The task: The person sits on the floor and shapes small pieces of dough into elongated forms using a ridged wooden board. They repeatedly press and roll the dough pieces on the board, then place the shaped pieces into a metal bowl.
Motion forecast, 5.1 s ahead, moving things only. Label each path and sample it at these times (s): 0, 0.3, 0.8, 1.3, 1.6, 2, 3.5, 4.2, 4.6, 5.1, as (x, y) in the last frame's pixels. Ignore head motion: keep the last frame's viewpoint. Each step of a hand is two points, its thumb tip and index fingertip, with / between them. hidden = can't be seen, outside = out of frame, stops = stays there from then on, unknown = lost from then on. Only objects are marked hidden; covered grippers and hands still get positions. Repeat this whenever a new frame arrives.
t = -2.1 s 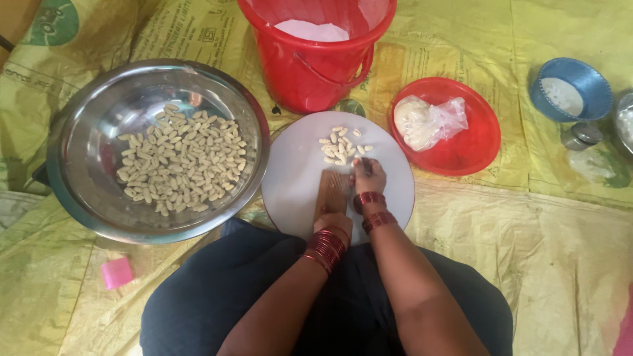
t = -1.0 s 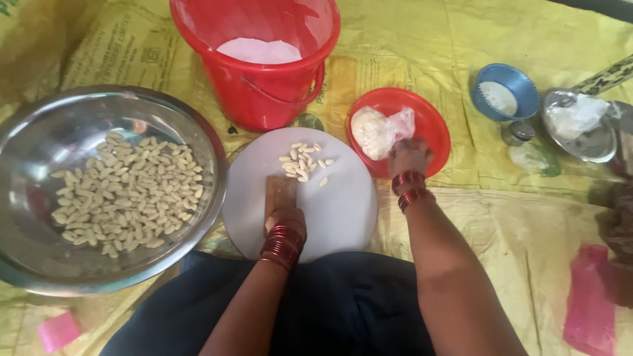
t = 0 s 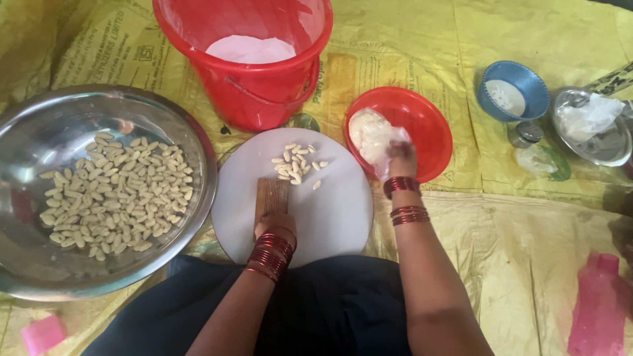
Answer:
clear plastic bag of dough: (377, 138) (384, 133) (392, 149) (366, 171) (351, 178) (352, 178) (337, 228) (327, 232) (323, 226) (328, 226)
ridged wooden board: (272, 199) (272, 198) (272, 196) (271, 197) (256, 208) stops
lump of dough: hidden hidden hidden hidden hidden hidden hidden (313, 229) (312, 235) (353, 194)
left hand: (285, 228)/(279, 225) (286, 231)/(282, 227) (285, 230)/(284, 228) (284, 229)/(282, 225) (314, 189)/(320, 190) (335, 211)/(331, 197) (330, 260)/(316, 190) (324, 237)/(312, 199) (323, 236)/(312, 200) (323, 238)/(306, 198)
right hand: (396, 140)/(394, 139) (416, 130)/(412, 126) (444, 119)/(439, 115) (389, 152)/(388, 152) (337, 203)/(336, 207) (367, 183)/(367, 176) (340, 216)/(338, 211) (321, 228)/(315, 216) (315, 233)/(311, 221) (375, 199)/(383, 170)

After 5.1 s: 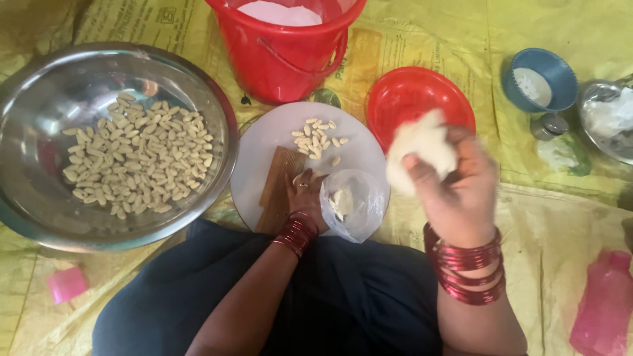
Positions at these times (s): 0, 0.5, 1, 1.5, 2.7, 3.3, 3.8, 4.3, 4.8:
clear plastic bag of dough: (351, 204) (341, 195) (324, 183) (350, 190) (403, 128) (397, 122) (403, 130) stops
ridged wooden board: (280, 179) (280, 179) (280, 179) (280, 179) (288, 165) (287, 170) (286, 170) (285, 179) (285, 179)
lump of dough: (420, 150) (370, 161) (352, 162) (352, 162) (352, 162) (352, 162) (361, 156) (325, 180) (312, 186)
left hand: (344, 216)/(329, 176) (346, 207)/(349, 199) (315, 170)/(311, 161) (327, 163)/(322, 154) (300, 202)/(286, 177) (295, 199)/(286, 182) (296, 203)/(284, 181) (315, 158)/(313, 153) (328, 185)/(315, 184)
right hand: (416, 171)/(427, 142) (375, 159)/(383, 151) (356, 200)/(348, 173) (343, 170)/(338, 161) (391, 161)/(410, 145) (387, 148)/(394, 144) (362, 158)/(357, 150) (337, 154)/(320, 163) (358, 170)/(356, 170)

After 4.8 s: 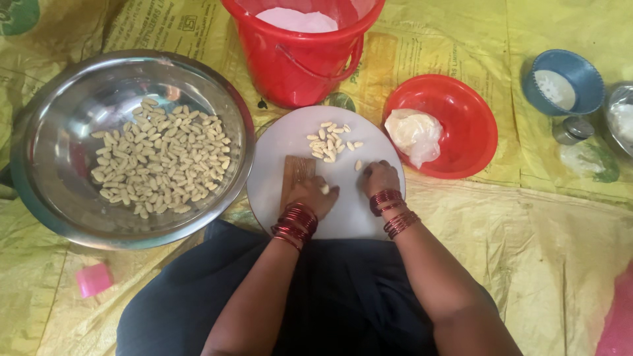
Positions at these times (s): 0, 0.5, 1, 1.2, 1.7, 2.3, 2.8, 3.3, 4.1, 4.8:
lump of dough: (324, 189) (331, 200) (332, 200) (331, 199) (329, 198) (329, 199) (328, 198) (327, 193) hidden hidden
left hand: (340, 188)/(327, 187) (338, 204)/(331, 199) (340, 204)/(330, 196) (340, 204)/(331, 197) (339, 204)/(330, 201) (340, 203)/(329, 198) (338, 202)/(329, 198) (343, 191)/(332, 192) (361, 191)/(336, 168) (318, 175)/(311, 163)
right hand: (369, 174)/(367, 174) (359, 176)/(355, 163) (356, 135)/(357, 137) (362, 135)/(360, 134) (367, 145)/(376, 139) (349, 165)/(345, 166) (357, 163)/(351, 161) (358, 162)/(356, 160) (368, 158)/(328, 161) (340, 174)/(333, 177)

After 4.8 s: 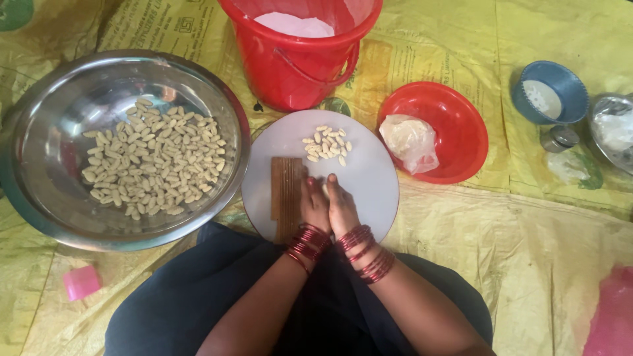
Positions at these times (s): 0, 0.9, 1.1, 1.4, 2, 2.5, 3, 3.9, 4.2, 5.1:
lump of dough: hidden hidden hidden (335, 208) (333, 186) (327, 188) (329, 195) (340, 204) (339, 212) (355, 221)
left hand: (314, 179)/(307, 167) (329, 226)/(319, 216) (322, 220)/(317, 211) (315, 191)/(312, 192) (342, 199)/(331, 172) (323, 175)/(323, 173) (327, 175)/(324, 172) (333, 177)/(323, 182) (321, 169)/(312, 184) (354, 212)/(353, 211)
right hand: (336, 179)/(328, 181) (323, 200)/(312, 185) (332, 206)/(329, 199) (331, 216)/(329, 214) (346, 179)/(344, 172) (336, 189)/(332, 164) (342, 178)/(338, 171) (332, 205)/(338, 210) (333, 220)/(337, 225) (365, 153)/(357, 153)

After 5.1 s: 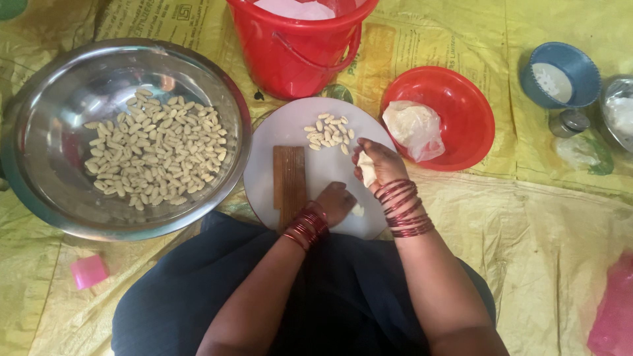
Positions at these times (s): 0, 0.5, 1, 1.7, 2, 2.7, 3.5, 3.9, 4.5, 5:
left hand: (356, 201)/(355, 200) (318, 161)/(332, 159) (341, 176)/(353, 166) (325, 173)/(332, 163) (328, 163)/(335, 178) (332, 215)/(325, 202) (333, 208)/(324, 214) (335, 214)/(326, 216) (334, 216)/(325, 204) (334, 218)/(324, 200)
right hand: (367, 140)/(359, 141) (361, 152)/(347, 145) (358, 153)/(355, 150) (351, 167)/(329, 171) (348, 147)/(346, 145) (357, 124)/(352, 122) (348, 127)/(350, 117) (350, 122)/(357, 119) (357, 146)/(353, 132) (356, 120)/(358, 119)

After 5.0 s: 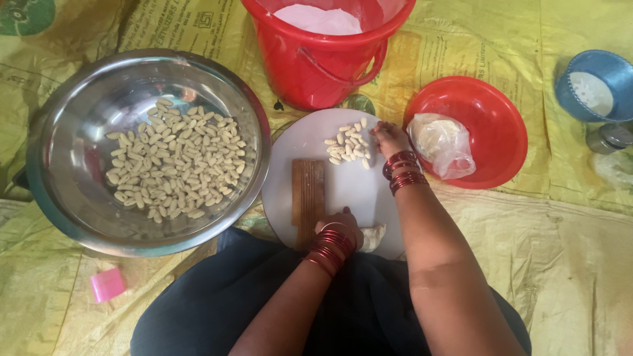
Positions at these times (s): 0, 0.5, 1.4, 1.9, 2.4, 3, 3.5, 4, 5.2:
left hand: (352, 231)/(341, 212) (351, 224)/(341, 220) (380, 225)/(345, 216) (368, 231)/(343, 220) (348, 237)/(338, 207) (346, 236)/(338, 206) (346, 232)/(339, 215) (346, 236)/(339, 205) (351, 228)/(342, 214)
right hand: (375, 128)/(377, 126) (374, 142)/(381, 128) (373, 111)/(369, 109) (373, 121)/(376, 110) (371, 169)/(369, 168) (374, 166)/(369, 152) (374, 161)/(380, 145) (367, 167)/(359, 153) (363, 169)/(347, 156)

